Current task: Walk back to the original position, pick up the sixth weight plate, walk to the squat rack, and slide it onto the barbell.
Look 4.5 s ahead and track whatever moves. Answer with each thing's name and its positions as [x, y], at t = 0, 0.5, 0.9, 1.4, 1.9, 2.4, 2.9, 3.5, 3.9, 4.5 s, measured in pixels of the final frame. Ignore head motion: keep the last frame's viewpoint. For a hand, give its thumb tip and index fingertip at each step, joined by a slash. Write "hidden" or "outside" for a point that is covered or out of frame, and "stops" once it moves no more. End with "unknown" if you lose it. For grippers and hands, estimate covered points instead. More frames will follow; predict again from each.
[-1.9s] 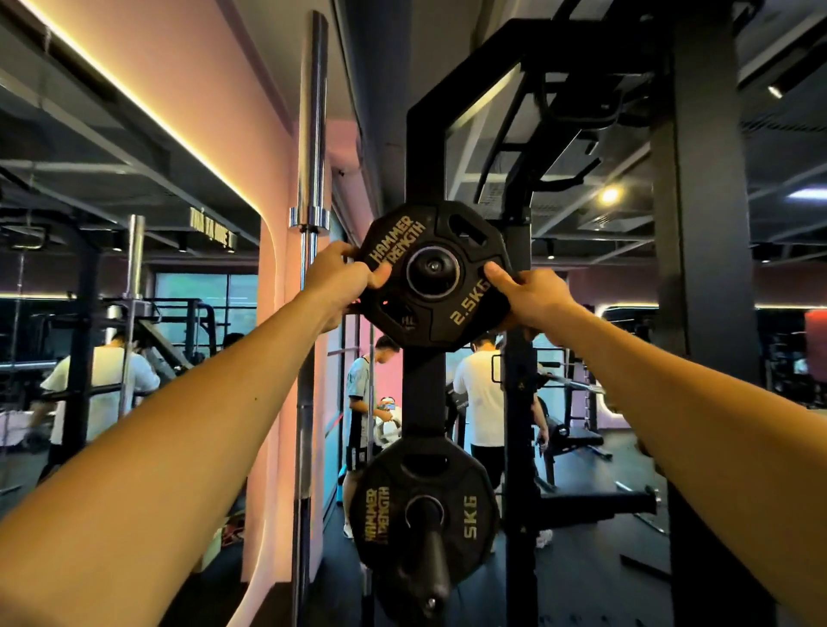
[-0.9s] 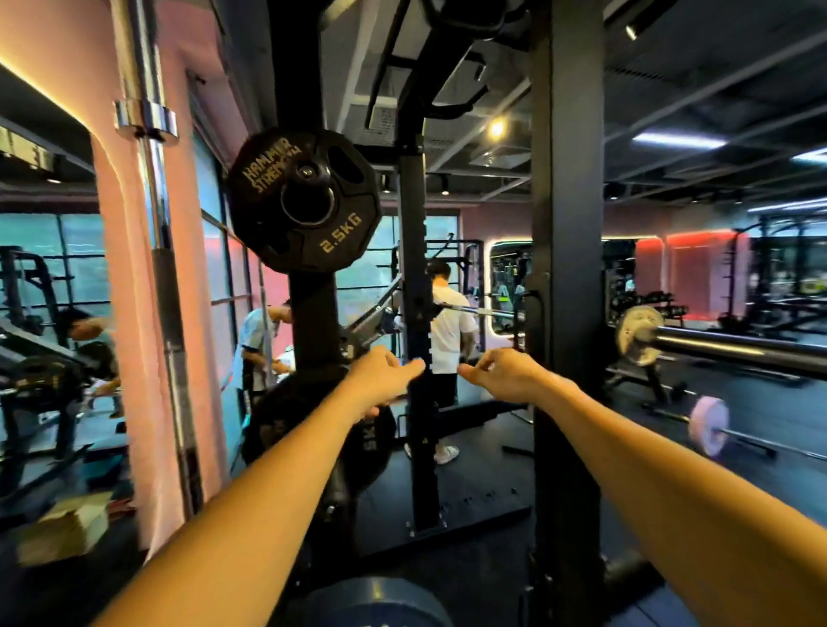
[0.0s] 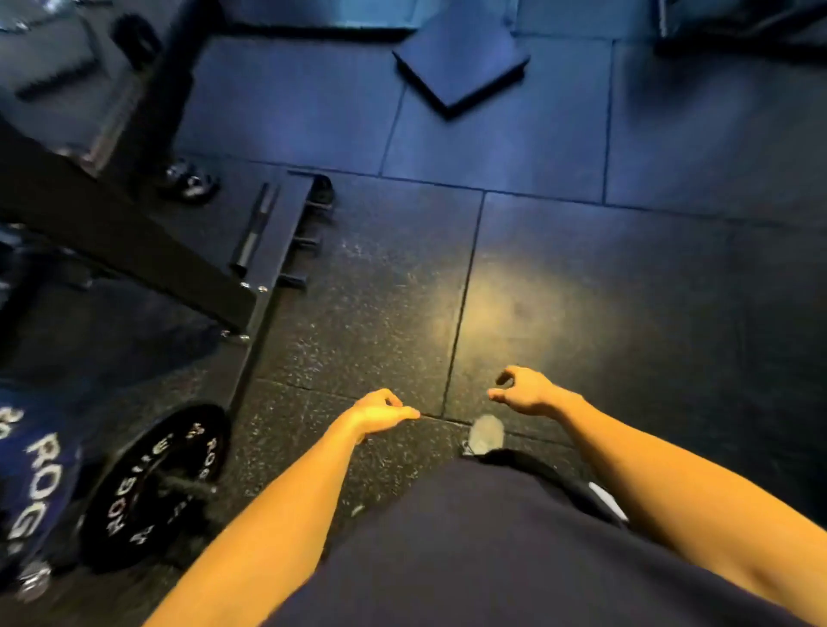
left hand: [422, 411]/[403, 411] [467, 269]/[452, 276] [443, 116]/[431, 130] outside/[391, 5] outside outside outside [59, 19]/[68, 28] [114, 104]/[121, 110] [162, 167]/[168, 180]
right hand: [490, 396]/[503, 389] [534, 267]/[544, 272] [518, 105]/[526, 109] outside outside outside outside outside [79, 85]/[86, 87] [133, 171]/[131, 175]

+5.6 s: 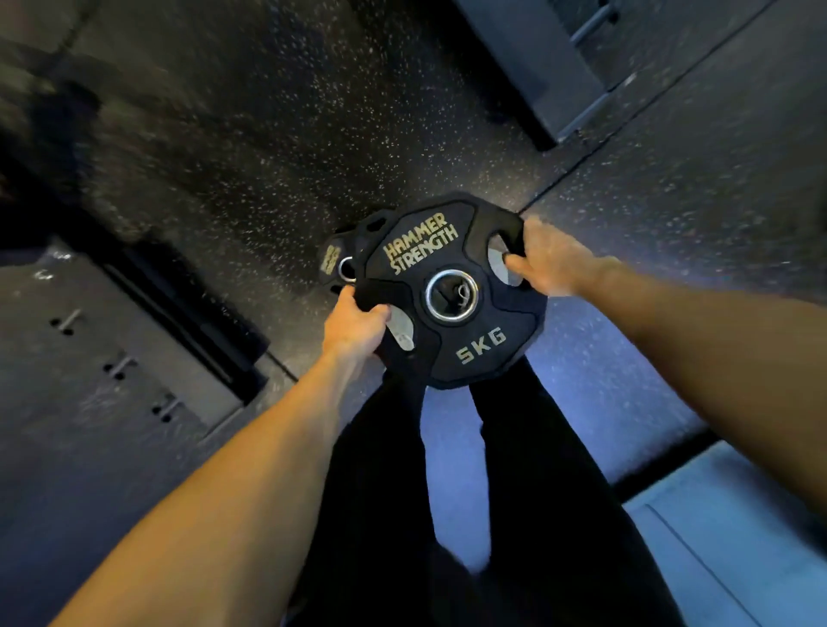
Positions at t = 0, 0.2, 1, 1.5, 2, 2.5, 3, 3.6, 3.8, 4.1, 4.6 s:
black 5 kg Hammer Strength plate: [451, 293] [445, 372] outside outside outside outside outside outside outside outside outside
left hand: [385, 313]/[372, 297] [354, 405]/[331, 359] outside outside outside outside outside outside outside outside outside
right hand: [509, 261]/[525, 247] [535, 338]/[559, 310] outside outside outside outside outside outside outside outside outside

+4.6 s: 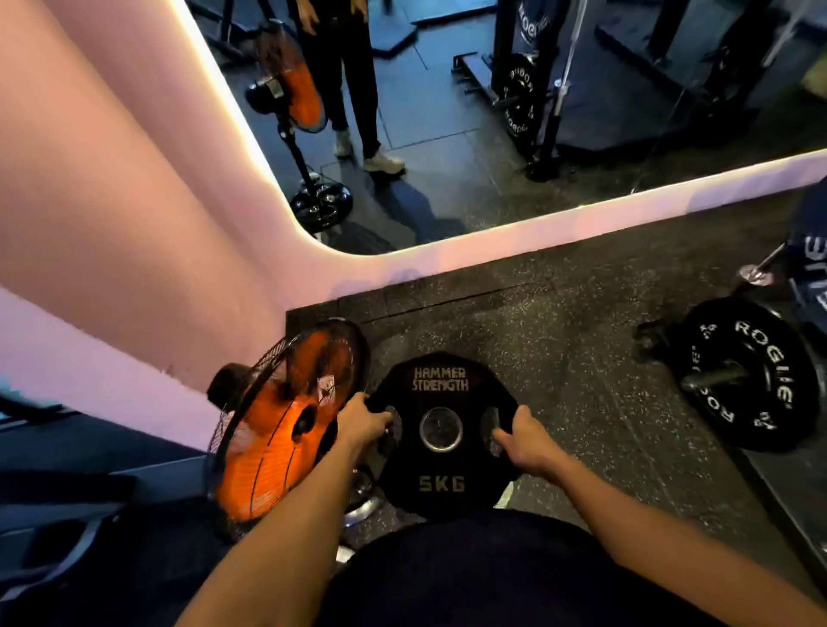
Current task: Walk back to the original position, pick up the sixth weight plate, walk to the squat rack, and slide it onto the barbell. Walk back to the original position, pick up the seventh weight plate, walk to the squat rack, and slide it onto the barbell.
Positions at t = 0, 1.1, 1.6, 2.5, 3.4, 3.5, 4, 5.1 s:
black 5 kg Hammer Strength plate: [441, 430] [731, 282] outside outside outside outside outside hidden
left hand: [397, 409]/[380, 401] [714, 211]/[722, 206] outside outside outside outside [786, 289]/[764, 278] outside
right hand: [497, 424]/[514, 418] [780, 327]/[799, 350] outside outside outside outside outside outside

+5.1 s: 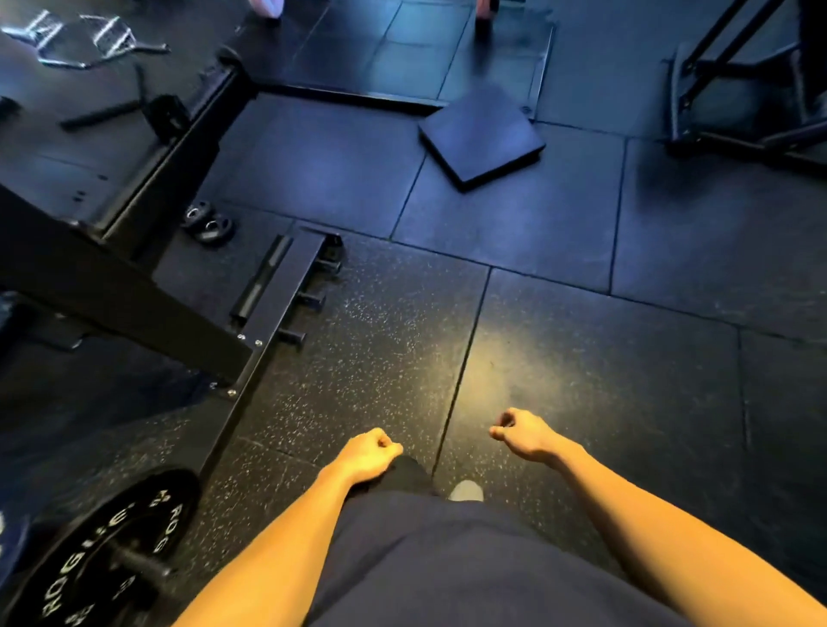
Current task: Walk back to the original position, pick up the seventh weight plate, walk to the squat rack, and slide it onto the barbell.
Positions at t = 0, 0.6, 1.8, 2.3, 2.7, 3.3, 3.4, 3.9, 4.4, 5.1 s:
black 2.5 kg Hammer Strength plate: [196, 215] [196, 215] [196, 215] [196, 215] [196, 215] [196, 215] [196, 215] [196, 215] [202, 211] [124, 88]
left hand: [401, 448]/[393, 453] [436, 249]/[429, 259] [356, 61]/[354, 79] [283, 33]/[287, 42] [216, 41]/[221, 44] [139, 108]/[147, 114] [139, 130]/[145, 133] [176, 214]/[174, 224] [192, 220]/[193, 229] [121, 91]/[121, 101]
right hand: [489, 432]/[498, 435] [520, 236]/[526, 245] [409, 19]/[413, 27] [313, 7]/[317, 14] [223, 4]/[227, 8] [145, 69]/[149, 70] [146, 92]/[150, 91] [196, 194]/[202, 192] [207, 199]/[211, 203] [123, 74]/[127, 84]

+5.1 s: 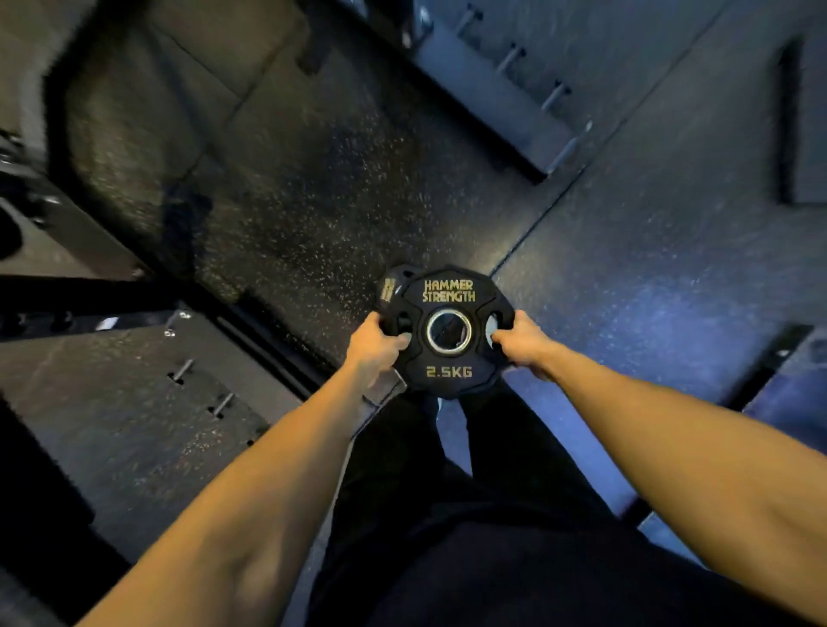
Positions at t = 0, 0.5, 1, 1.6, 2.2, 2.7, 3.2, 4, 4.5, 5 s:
black 2.5 kg Hammer Strength plate: [448, 332] [411, 375] [355, 595] outside outside outside outside outside outside outside
left hand: [405, 339]/[389, 328] [375, 426]/[351, 416] outside outside outside outside outside outside outside outside
right hand: [493, 338]/[493, 325] [460, 347]/[455, 327] [345, 565]/[334, 542] outside outside outside outside outside outside outside

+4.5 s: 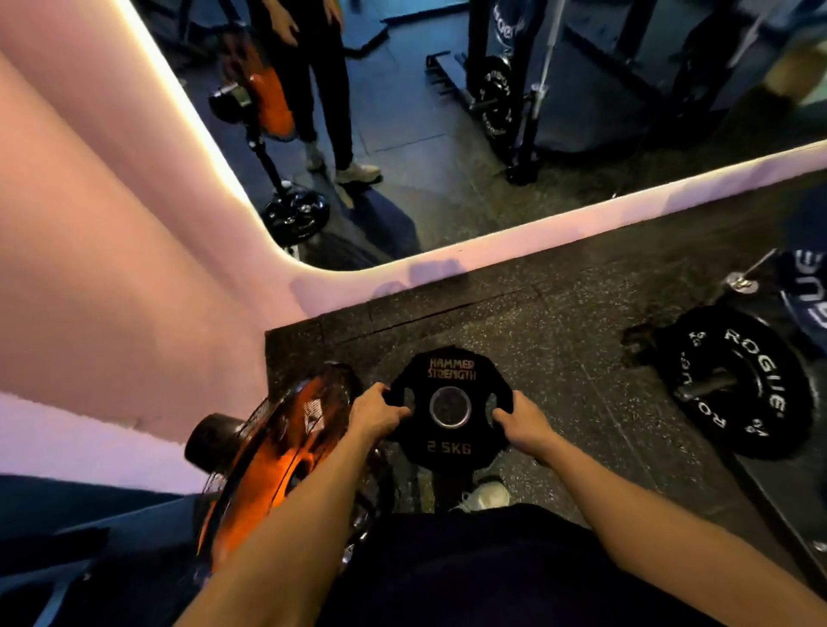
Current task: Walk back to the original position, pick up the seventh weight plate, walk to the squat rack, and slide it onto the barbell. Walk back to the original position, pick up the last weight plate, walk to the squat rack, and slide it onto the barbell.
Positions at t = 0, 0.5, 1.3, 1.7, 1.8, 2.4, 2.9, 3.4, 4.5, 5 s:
black 2.5 kg Hammer Strength plate: [450, 407] [568, 356] outside hidden hidden hidden hidden hidden hidden hidden
left hand: [408, 409]/[391, 398] [535, 333]/[527, 324] outside unknown
right hand: [496, 409]/[498, 402] [609, 384]/[616, 394] outside unknown

